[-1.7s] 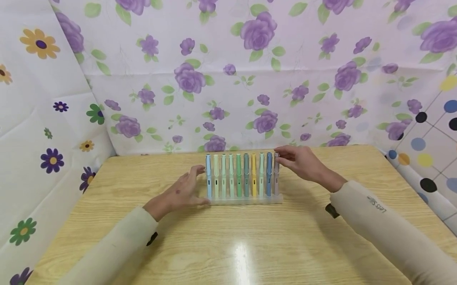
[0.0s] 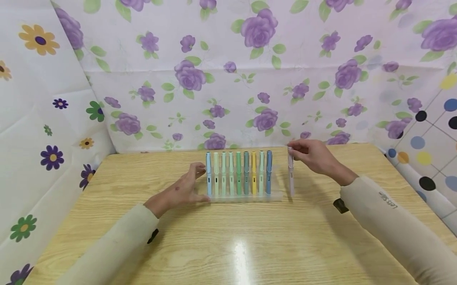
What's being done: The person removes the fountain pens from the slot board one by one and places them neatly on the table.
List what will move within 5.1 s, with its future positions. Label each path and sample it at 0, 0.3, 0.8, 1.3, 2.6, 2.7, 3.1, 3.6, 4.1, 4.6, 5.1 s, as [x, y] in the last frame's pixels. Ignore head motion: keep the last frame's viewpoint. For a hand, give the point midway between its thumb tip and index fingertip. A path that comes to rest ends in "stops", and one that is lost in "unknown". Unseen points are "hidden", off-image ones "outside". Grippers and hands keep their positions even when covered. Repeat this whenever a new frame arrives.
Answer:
mauve fountain pen: [291, 172] [293, 174] [295, 177] [293, 181] [293, 183] [293, 184] [295, 184] stops
right hand: [285, 150] [285, 152] [286, 155] [285, 159] [284, 165] [285, 165] [287, 165] [288, 166] [290, 159] [284, 151] [279, 148]

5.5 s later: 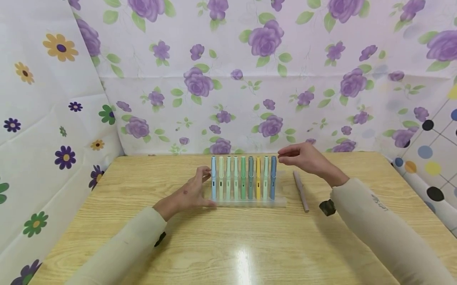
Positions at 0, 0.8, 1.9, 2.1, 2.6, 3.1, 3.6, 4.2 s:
dark blue fountain pen: [273, 177] [273, 177] [292, 174] [297, 177] [310, 181] [314, 185] [309, 188] [307, 191]
right hand: [275, 156] [269, 159] [285, 151] [289, 152] [302, 156] [304, 161] [300, 167] [298, 171]

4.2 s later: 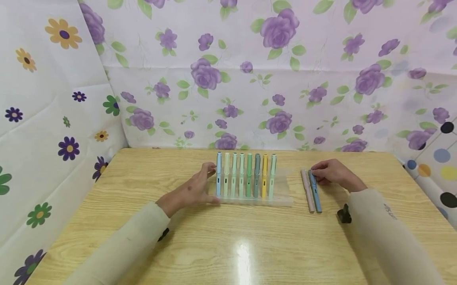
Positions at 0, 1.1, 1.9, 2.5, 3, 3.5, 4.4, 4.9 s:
pale mint fountain pen: [272, 177] [272, 177] [272, 177] [272, 177] [272, 176] [282, 171] [312, 174] [323, 177]
right hand: [306, 170] [303, 157] [286, 153] [273, 153] [269, 156] [279, 147] [305, 145] [314, 150]

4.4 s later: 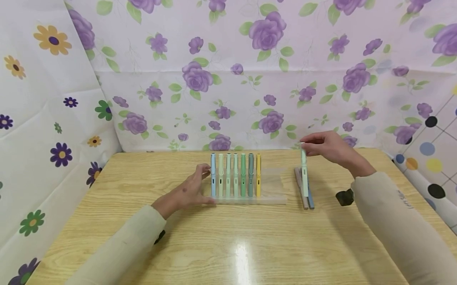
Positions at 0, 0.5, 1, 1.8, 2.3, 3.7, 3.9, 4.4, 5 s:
pale mint fountain pen: [304, 172] [315, 174] [316, 180] [314, 188] stops
right hand: [296, 144] [306, 148] [308, 156] [305, 165] [304, 166] [296, 154] [289, 155] [275, 152] [260, 155]

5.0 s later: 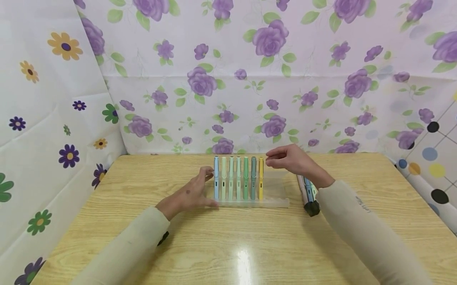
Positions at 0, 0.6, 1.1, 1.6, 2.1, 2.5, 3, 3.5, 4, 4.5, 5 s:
yellow fountain pen: [261, 178] [261, 178] [262, 176] [274, 171] [295, 171] [307, 175] [320, 183] [323, 187] [321, 191] stops
right hand: [263, 158] [257, 160] [260, 157] [272, 148] [292, 148] [301, 152] [310, 160] [314, 165] [312, 170] stops

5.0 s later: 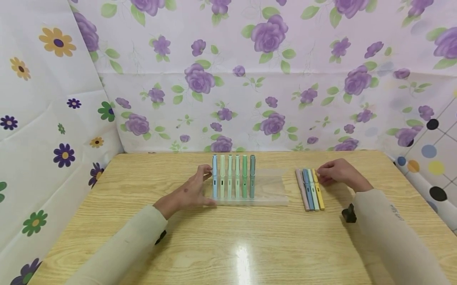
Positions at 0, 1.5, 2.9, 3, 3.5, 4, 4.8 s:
gray-green fountain pen: [252, 176] [252, 176] [253, 176] [252, 176] [254, 175] [266, 171] [294, 171]
right hand: [312, 170] [278, 154] [249, 157] [249, 157] [251, 157] [263, 149] [289, 147]

